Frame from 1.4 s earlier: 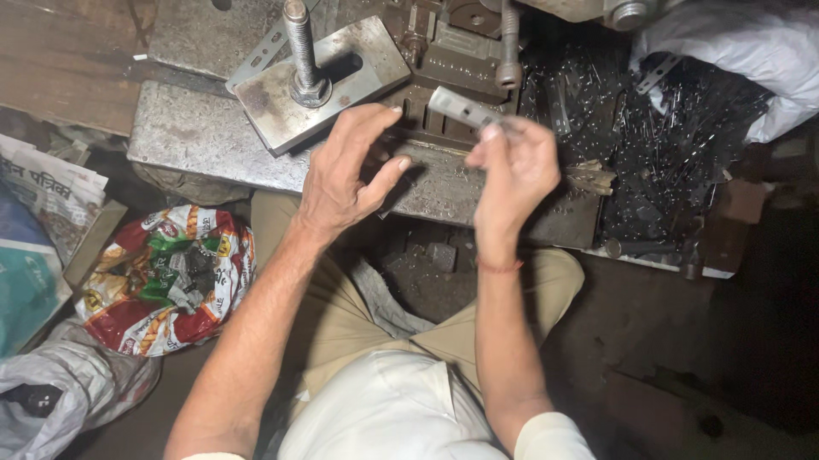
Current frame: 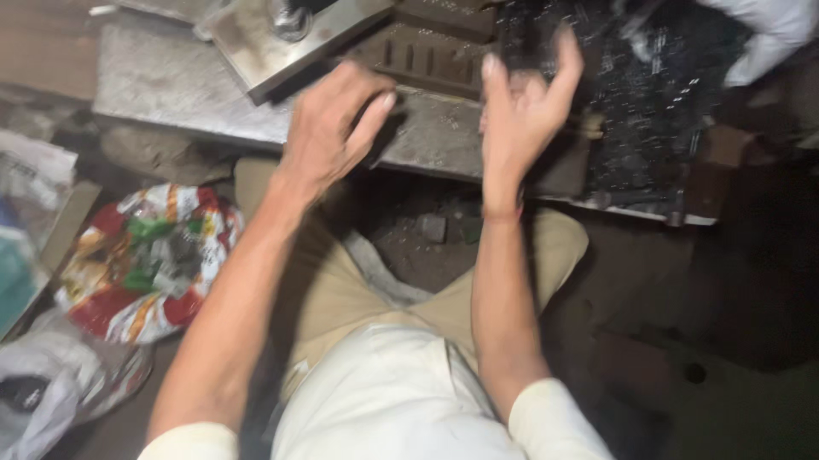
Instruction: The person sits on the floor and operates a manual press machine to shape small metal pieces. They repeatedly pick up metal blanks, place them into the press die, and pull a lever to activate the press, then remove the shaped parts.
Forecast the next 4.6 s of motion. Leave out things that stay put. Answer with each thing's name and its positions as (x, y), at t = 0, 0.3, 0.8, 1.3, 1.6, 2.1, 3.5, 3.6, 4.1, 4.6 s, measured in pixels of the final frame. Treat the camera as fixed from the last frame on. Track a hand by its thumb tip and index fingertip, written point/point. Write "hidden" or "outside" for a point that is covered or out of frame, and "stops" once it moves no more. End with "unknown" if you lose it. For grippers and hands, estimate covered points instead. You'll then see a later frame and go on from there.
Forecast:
slotted flat metal strip: hidden hidden hidden hidden hidden hidden (435, 3) (438, 15) (417, 86) (417, 86)
slotted flat metal strip: hidden (403, 139) (299, 211) (141, 281) hidden hidden hidden hidden hidden hidden
slotted flat metal strip: hidden hidden (547, 65) (510, 144) (486, 193) (417, 226) (473, 9) (461, 7) (413, 124) (482, 42)
left hand: (393, 110)/(388, 89) (388, 185)/(399, 152) (283, 229)/(286, 213) (152, 286)/(139, 279) (225, 243)/(205, 223) (405, 228)/(407, 211) (372, 124)/(361, 104) (371, 123)/(360, 100) (383, 138)/(382, 114) (387, 135)/(371, 94)
right hand: (494, 78)/(559, 47) (558, 149)/(585, 134) (533, 98)/(543, 93) unknown

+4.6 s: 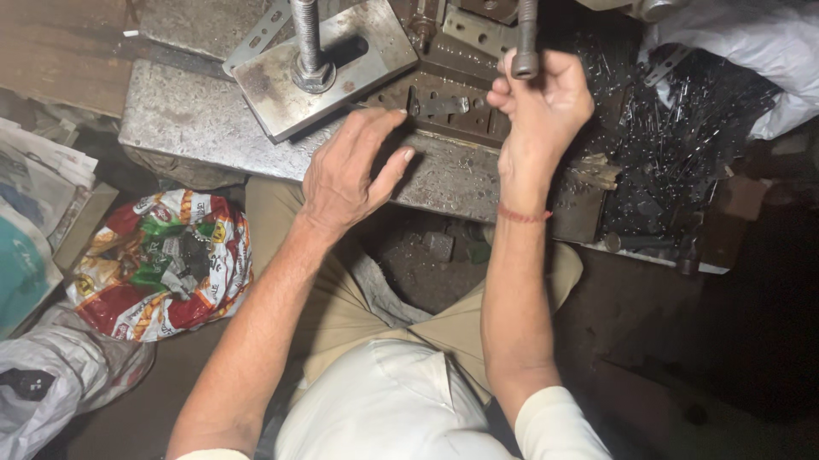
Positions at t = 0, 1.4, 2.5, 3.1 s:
slotted flat metal strip: (447, 106) (460, 113) (162, 274) hidden
left hand: (410, 153)/(398, 114) (412, 137)/(431, 104) (174, 277)/(156, 269) (402, 290)/(403, 279)
right hand: (513, 55)/(527, 56) (552, 190)/(569, 186) unknown

